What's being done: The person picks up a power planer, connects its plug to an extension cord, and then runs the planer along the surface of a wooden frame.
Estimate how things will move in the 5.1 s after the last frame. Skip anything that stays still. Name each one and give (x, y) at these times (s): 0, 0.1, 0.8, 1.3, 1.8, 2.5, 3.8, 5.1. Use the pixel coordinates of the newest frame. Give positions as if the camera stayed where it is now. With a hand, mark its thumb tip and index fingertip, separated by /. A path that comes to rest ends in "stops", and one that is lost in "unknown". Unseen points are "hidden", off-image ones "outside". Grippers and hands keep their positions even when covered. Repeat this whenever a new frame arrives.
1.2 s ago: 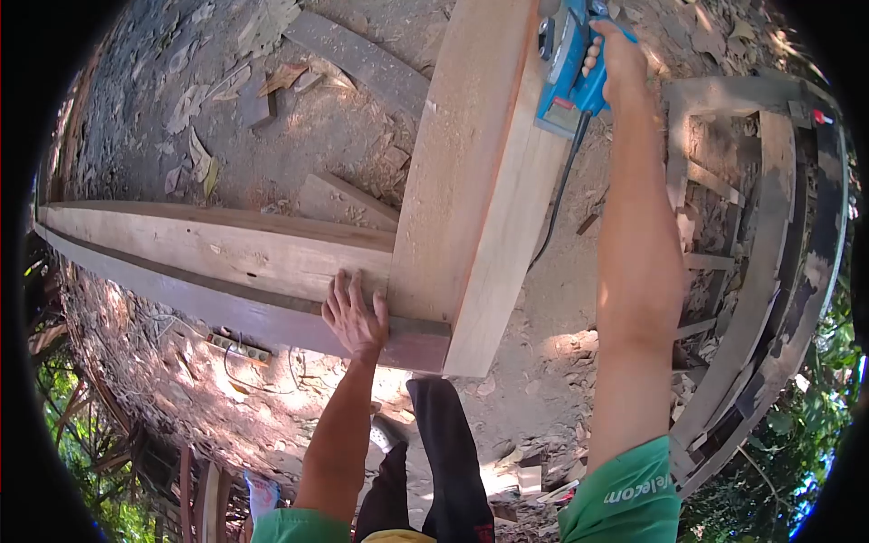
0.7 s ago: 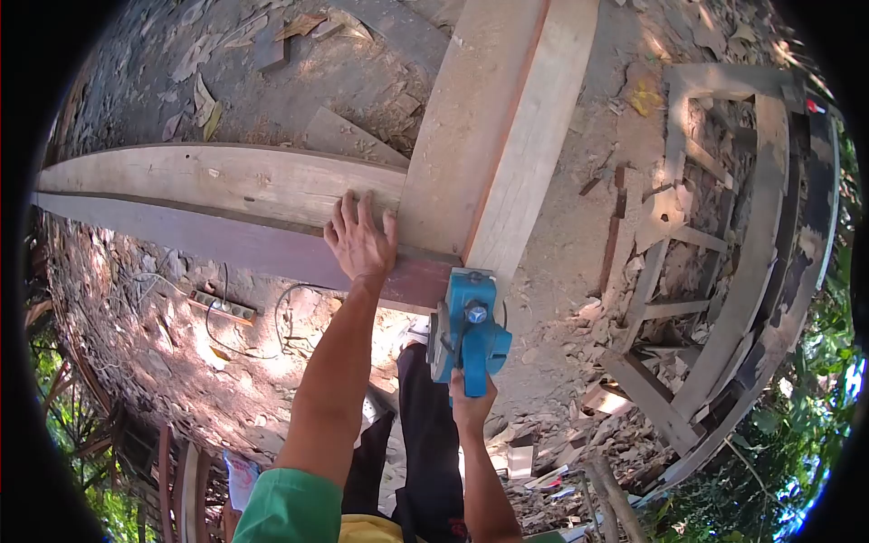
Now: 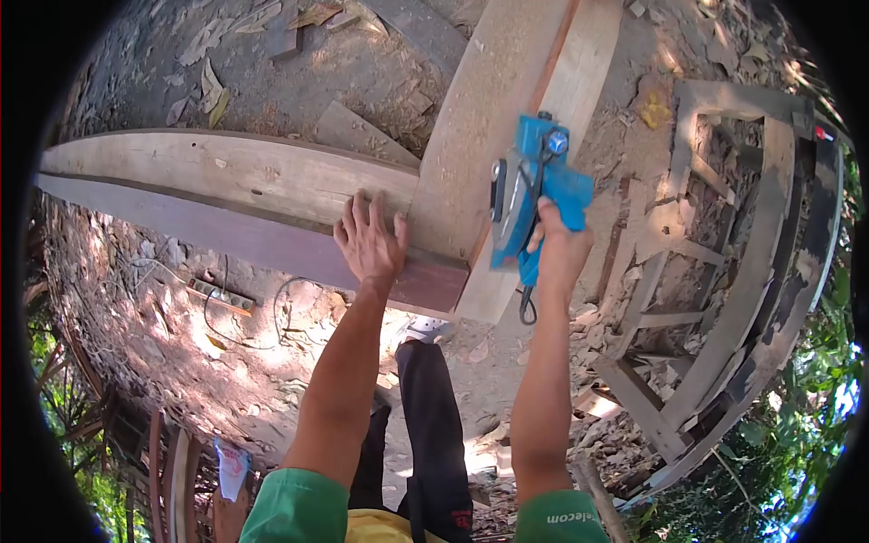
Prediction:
blue electric power planer: (538, 193) (553, 159) (503, 302) (558, 167) (597, 89) (544, 396) (518, 305) (615, 73)
left hand: (397, 216)/(378, 192) (397, 217)/(377, 193) (399, 218)/(380, 193) (398, 215)/(379, 192) (397, 215)/(380, 190) (494, 315)/(475, 275) (402, 217)/(372, 192) (400, 219)/(376, 196)
right hand: (545, 200)/(539, 215) (568, 152)/(564, 167) (485, 341)/(488, 346) (562, 174)/(559, 187) (611, 67)/(607, 82) (542, 408)/(542, 408) (503, 345)/(507, 344) (626, 62)/(627, 77)

